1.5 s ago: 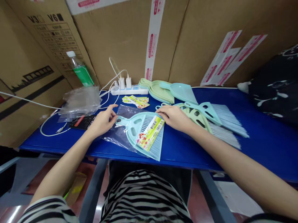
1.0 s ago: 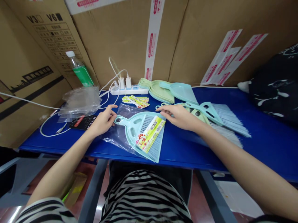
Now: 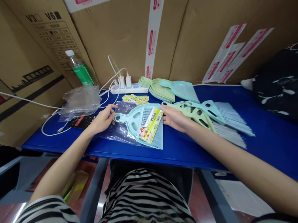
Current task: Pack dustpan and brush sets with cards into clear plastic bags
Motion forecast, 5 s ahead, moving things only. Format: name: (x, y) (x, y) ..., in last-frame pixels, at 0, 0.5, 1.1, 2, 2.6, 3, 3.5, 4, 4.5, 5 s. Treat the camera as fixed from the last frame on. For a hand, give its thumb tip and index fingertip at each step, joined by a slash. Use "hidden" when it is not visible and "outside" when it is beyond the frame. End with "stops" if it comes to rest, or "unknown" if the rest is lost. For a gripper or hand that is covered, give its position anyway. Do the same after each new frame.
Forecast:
light blue dustpan and brush set with card: (144, 123) (145, 123) (145, 123) (145, 122) (141, 122) (136, 121) (133, 122) stops
clear plastic bag: (118, 131) (119, 131) (119, 131) (129, 130) (132, 128) (136, 126) stops
left hand: (114, 114)/(117, 112) (112, 118)/(118, 111) (117, 119)/(117, 109) (115, 118)/(117, 116) (112, 115)/(114, 116) (114, 115)/(117, 115) (107, 112)/(113, 114) (118, 116)/(121, 115) (115, 117)/(121, 116) (113, 117)/(122, 118)
right hand: (157, 107)/(157, 108) (157, 106)/(152, 107) (157, 107)/(151, 107) (160, 119)/(152, 101) (158, 122)/(149, 111) (154, 126)/(152, 116) (155, 124)/(155, 119) (154, 119)/(152, 113) (154, 119)/(153, 115) (161, 115)/(155, 115)

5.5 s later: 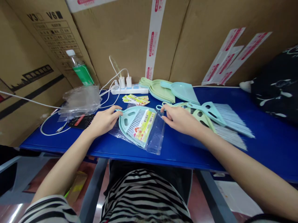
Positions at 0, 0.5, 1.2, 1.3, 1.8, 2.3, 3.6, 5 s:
light blue dustpan and brush set with card: (136, 124) (139, 123) (141, 123) (141, 124) (140, 125) (141, 126) (148, 125) (148, 125)
clear plastic bag: (139, 129) (142, 129) (142, 130) (142, 130) (141, 131) (141, 132) (148, 130) (147, 130)
left hand: (116, 117)/(121, 117) (130, 137)/(133, 138) (128, 127)/(125, 132) (127, 124)/(124, 129) (121, 121)/(122, 122) (122, 121)/(123, 122) (130, 131)/(131, 130) (129, 135)/(126, 139)
right hand: (163, 116)/(159, 114) (166, 118)/(155, 112) (159, 122)/(165, 125) (157, 122)/(168, 129) (157, 129)/(160, 127) (159, 130)/(160, 128) (162, 130)/(168, 129) (157, 140)/(163, 134)

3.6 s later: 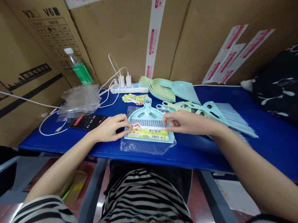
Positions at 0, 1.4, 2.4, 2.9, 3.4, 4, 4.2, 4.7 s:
left hand: (130, 131)/(131, 130) (129, 135)/(126, 139) (128, 134)/(127, 136) (127, 133)/(127, 137) (132, 133)/(129, 138) (132, 133)/(130, 139) (132, 134)/(129, 139) (134, 134)/(132, 138)
right hand: (163, 130)/(168, 129) (157, 140)/(164, 133) (157, 141)/(163, 131) (158, 137)/(163, 130) (161, 138)/(164, 132) (159, 136)/(166, 132) (159, 138)/(164, 133) (156, 139)/(164, 135)

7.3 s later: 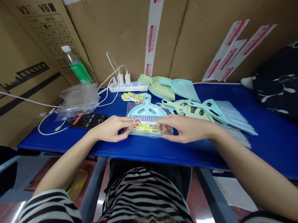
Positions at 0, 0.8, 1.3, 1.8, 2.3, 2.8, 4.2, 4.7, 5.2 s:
left hand: (129, 130)/(126, 136) (135, 130)/(129, 133) (135, 128)/(132, 132) (136, 127)/(130, 132) (136, 128)/(130, 133) (135, 128)/(129, 133) (135, 127)/(125, 132) (135, 128)/(126, 132) (134, 128)/(129, 131)
right hand: (165, 136)/(164, 136) (163, 131)/(168, 134) (163, 131)/(165, 132) (160, 129)/(161, 129) (158, 131)/(167, 129) (160, 131)/(168, 131) (159, 128)/(169, 130) (159, 128)/(171, 131) (157, 130)/(167, 132)

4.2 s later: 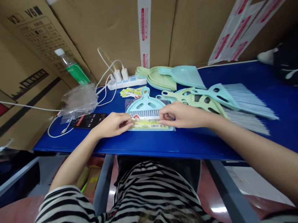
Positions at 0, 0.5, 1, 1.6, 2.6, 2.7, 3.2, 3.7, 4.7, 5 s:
left hand: (134, 124)/(124, 129) (134, 124)/(126, 129) (133, 125)/(128, 128) (133, 124)/(129, 128) (132, 124)/(132, 126) (133, 124)/(132, 127) (129, 123)/(134, 124) (128, 122)/(132, 125) (127, 123)/(144, 123) (130, 124)/(142, 124)
right hand: (159, 122)/(170, 123) (159, 122)/(172, 124) (157, 125)/(167, 125) (158, 126)/(162, 126) (164, 123)/(163, 126) (164, 123)/(163, 126) (165, 124)/(162, 127) (164, 120)/(160, 126) (156, 122)/(148, 124) (158, 122)/(149, 123)

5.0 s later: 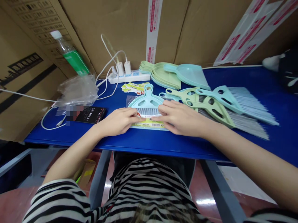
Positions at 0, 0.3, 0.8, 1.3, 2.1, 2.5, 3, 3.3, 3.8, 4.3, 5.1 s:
left hand: (131, 120)/(143, 121) (131, 119)/(140, 121) (120, 112)/(130, 119) (127, 117)/(130, 122) (129, 119)/(138, 121) (120, 116)/(128, 122) (120, 116)/(126, 122) (119, 117)/(126, 122) (124, 116)/(127, 121) (132, 120)/(143, 119) (129, 119)/(136, 122)
right hand: (160, 120)/(151, 120) (167, 118)/(156, 122) (179, 114)/(167, 124) (165, 117)/(160, 122) (164, 124)/(154, 126) (170, 124)/(169, 129) (165, 123)/(184, 126) (164, 122)/(184, 125) (168, 120)/(171, 126) (159, 124)/(150, 122) (165, 121)/(178, 127)

